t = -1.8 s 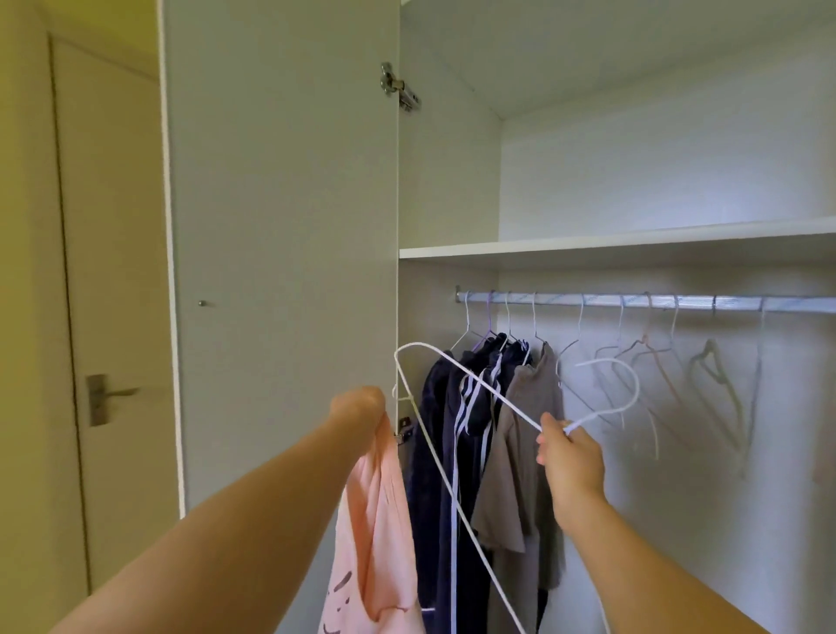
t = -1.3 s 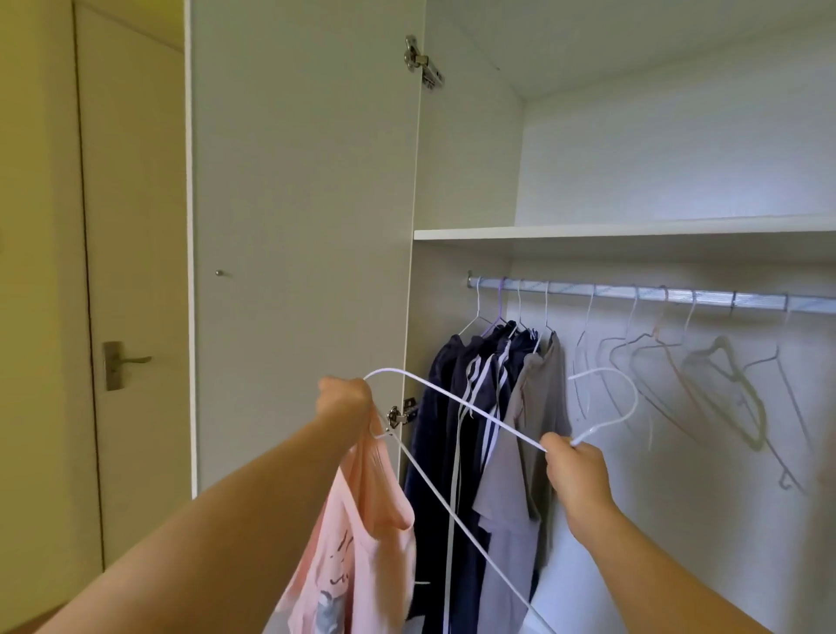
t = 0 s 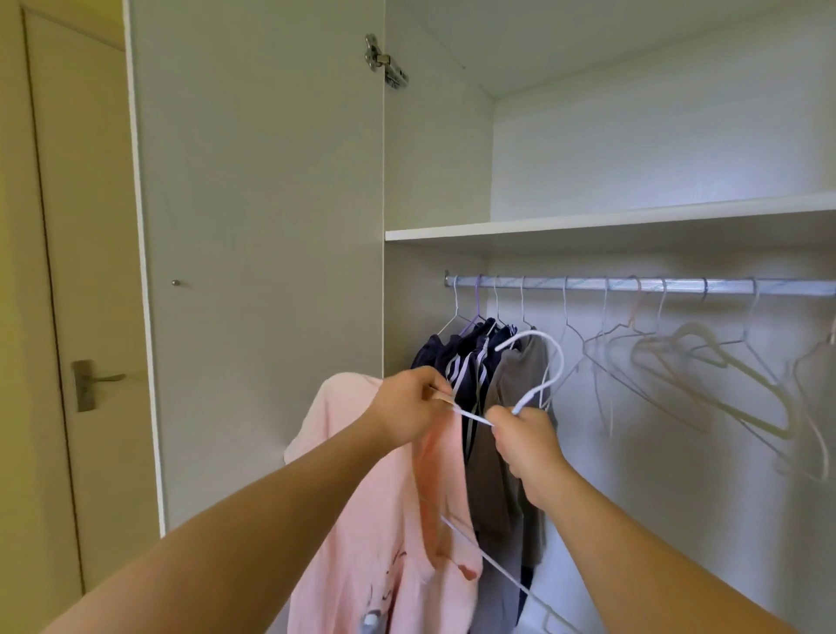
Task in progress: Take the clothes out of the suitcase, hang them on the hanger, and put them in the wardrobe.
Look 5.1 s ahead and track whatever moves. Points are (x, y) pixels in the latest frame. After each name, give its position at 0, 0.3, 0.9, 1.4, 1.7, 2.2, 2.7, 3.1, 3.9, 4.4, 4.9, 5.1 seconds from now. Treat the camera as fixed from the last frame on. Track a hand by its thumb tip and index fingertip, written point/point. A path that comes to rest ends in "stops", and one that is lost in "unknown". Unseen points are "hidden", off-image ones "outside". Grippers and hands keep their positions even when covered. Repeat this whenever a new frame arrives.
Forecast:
pink T-shirt with cartoon print: (379, 536) (392, 536) (402, 520) (380, 505) (380, 508) (381, 505) (408, 521) (410, 505) (431, 526) (455, 536) (491, 534) (506, 536)
white wire hanger: (490, 444) (492, 430) (479, 357) (474, 349) (450, 336) (433, 330) (414, 361) (414, 354) (443, 390) (487, 392) (497, 393) (521, 400)
left hand: (443, 392)/(450, 390) (448, 390)/(443, 392) (418, 328)/(417, 335) (413, 322)/(415, 331) (394, 318)/(396, 329) (374, 308)/(380, 314) (363, 343)/(349, 352) (361, 346)/(344, 357) (393, 388)/(386, 374) (398, 386)/(389, 392) (423, 390)/(426, 404) (443, 394)/(449, 410)
right hand: (493, 421)/(510, 430) (495, 397)/(503, 424) (439, 463)/(434, 433) (449, 438)/(457, 430) (436, 451)/(414, 440) (487, 539)/(493, 538) (557, 462)/(539, 446) (581, 450)/(561, 433) (542, 437)/(533, 439) (538, 418)/(559, 431) (577, 433)/(600, 447) (560, 422)/(588, 444)

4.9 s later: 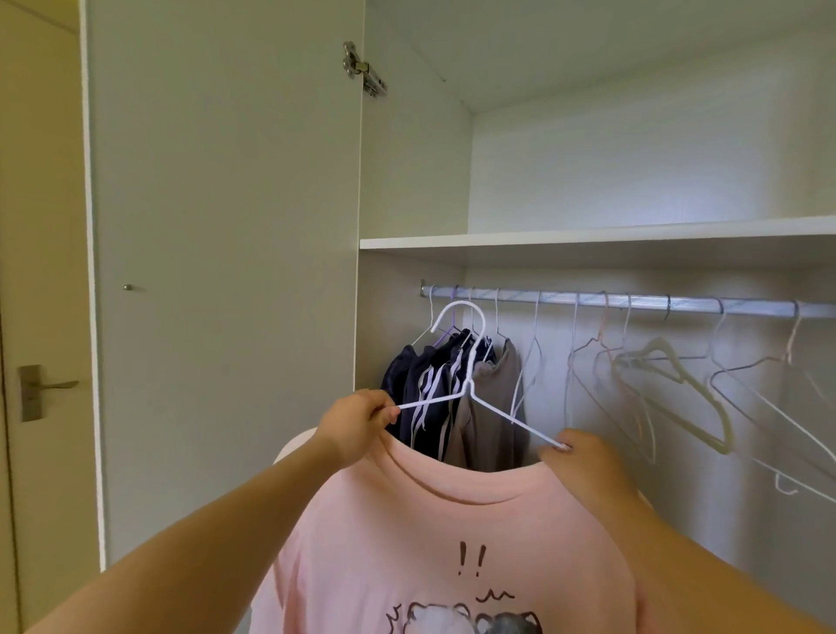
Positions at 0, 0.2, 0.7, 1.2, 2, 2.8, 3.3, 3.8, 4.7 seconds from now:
pink T-shirt with cartoon print: (457, 556) (474, 557) (556, 580) (558, 558) (487, 438) (517, 405) (500, 414) (485, 423) (503, 478)
white wire hanger: (468, 408) (494, 414) (565, 473) (534, 458) (498, 354) (505, 332) (502, 334) (498, 333) (522, 353)
left hand: (392, 404)/(395, 419) (413, 408)/(418, 425) (425, 429)/(425, 440) (429, 432)/(433, 438) (453, 350)/(459, 356) (493, 362)/(499, 347) (477, 363)/(485, 365) (468, 367)/(477, 361) (386, 540)/(398, 538)
right hand: (546, 449)/(568, 464) (530, 438)/(556, 461) (607, 511)/(621, 527) (533, 482)/(540, 492) (496, 377)/(494, 375) (519, 350)/(513, 350) (503, 354)/(502, 353) (481, 369)/(498, 358) (427, 561)/(426, 558)

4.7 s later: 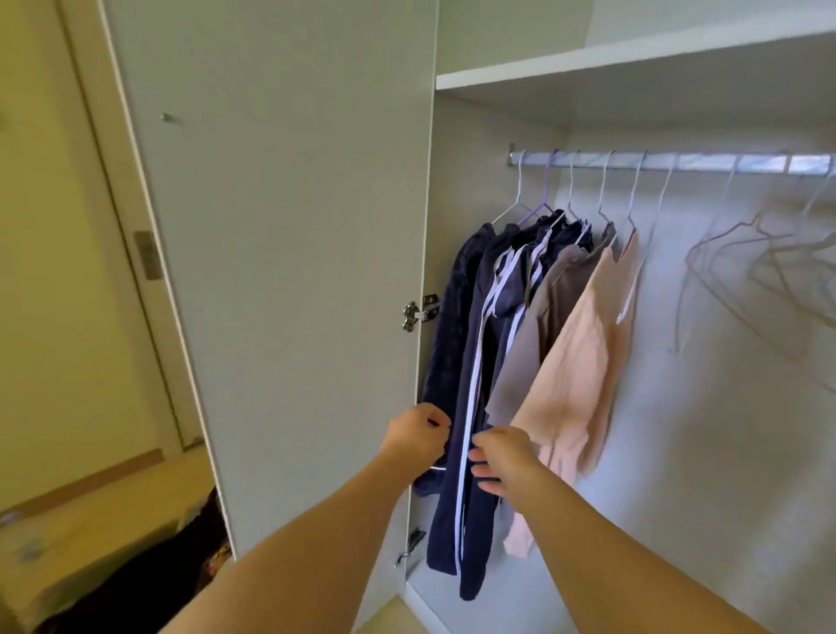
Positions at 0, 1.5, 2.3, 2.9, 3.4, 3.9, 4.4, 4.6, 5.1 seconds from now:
black sweatshirt with colorful patterned panel: hidden (113, 588) (113, 588) (118, 613) (113, 603) (112, 607) (126, 609) (115, 609) (99, 594)
left hand: (437, 423)/(450, 423) outside outside outside (94, 630)/(97, 621) outside/(130, 614) (81, 616)/(73, 621) (68, 590)/(72, 581) (47, 558)/(45, 552)
right hand: (479, 449)/(478, 446) (54, 572)/(44, 576) (141, 626)/(134, 633) outside outside/(148, 610) (132, 600)/(127, 619) (165, 613)/(182, 607) (134, 611)/(150, 592) (136, 578)/(128, 576)

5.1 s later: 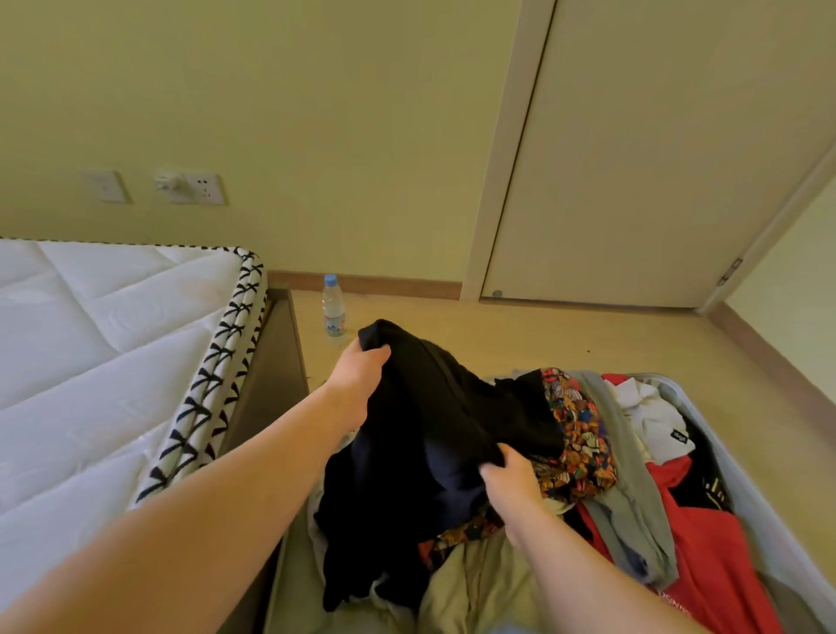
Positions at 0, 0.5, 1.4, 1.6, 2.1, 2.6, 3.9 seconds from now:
black sweatshirt with colorful patterned panel: (425, 444) (483, 369) hidden hidden hidden hidden hidden
left hand: (388, 346)/(386, 335) (354, 192)/(376, 174) unknown
right hand: (480, 462)/(468, 448) (647, 220)/(632, 198) unknown

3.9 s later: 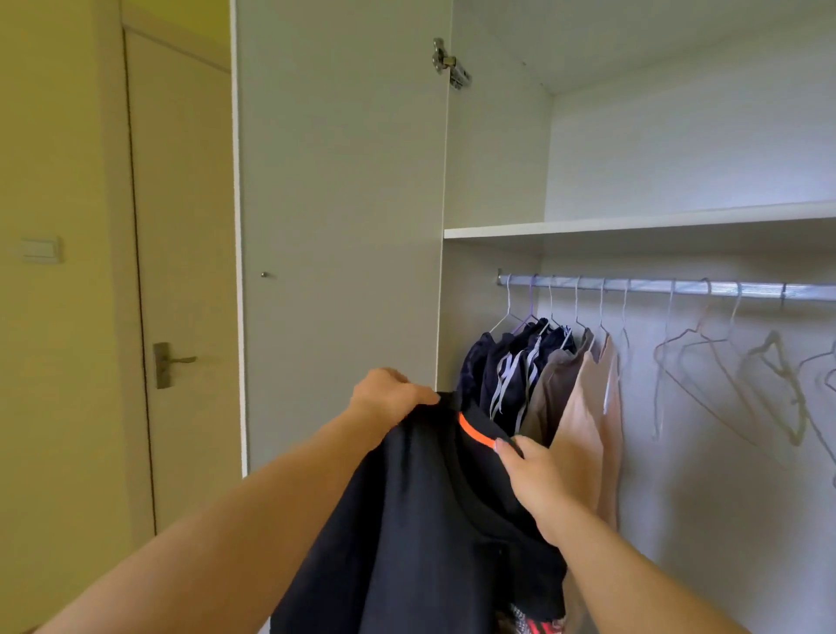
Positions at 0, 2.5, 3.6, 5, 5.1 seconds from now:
black sweatshirt with colorful patterned panel: (418, 536) (536, 469) (545, 539) (491, 545) (494, 547)
white wire hanger: (623, 346) (637, 325) (580, 407) (707, 501) (710, 504)
left hand: (435, 396)/(418, 401) (528, 376)/(536, 374) (532, 380)/(554, 383) (491, 392)/(487, 399) (516, 400)/(507, 394)
right hand: (497, 438)/(497, 462) (652, 358)/(643, 374) (666, 464)/(706, 488) (736, 474)/(766, 494) (726, 469)/(758, 492)

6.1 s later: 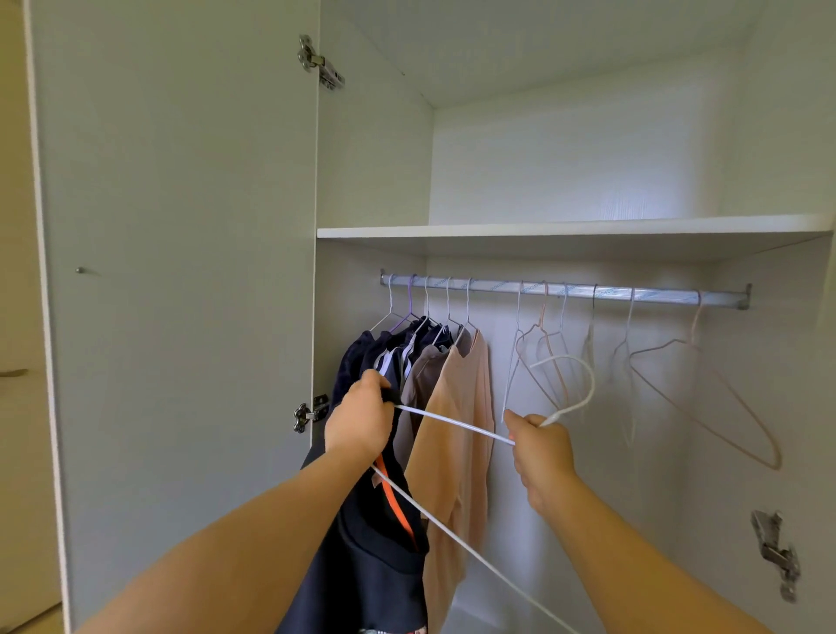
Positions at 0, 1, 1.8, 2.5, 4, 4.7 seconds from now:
black sweatshirt with colorful patterned panel: (359, 556) (384, 532) (383, 540) (356, 522) (364, 504) (356, 507)
white wire hanger: (490, 457) (482, 443) (430, 368) (408, 344) (371, 366) (338, 356)
left hand: (379, 395)/(382, 385) (465, 444)/(453, 421) (410, 358)/(407, 369) (382, 333)/(376, 346) (337, 364)/(327, 363) (311, 350)/(296, 379)
right hand: (508, 417)/(521, 439) (474, 402)/(486, 428) (419, 509)/(426, 513) (415, 468)/(407, 448) (530, 448)/(511, 441) (540, 418)/(504, 409)

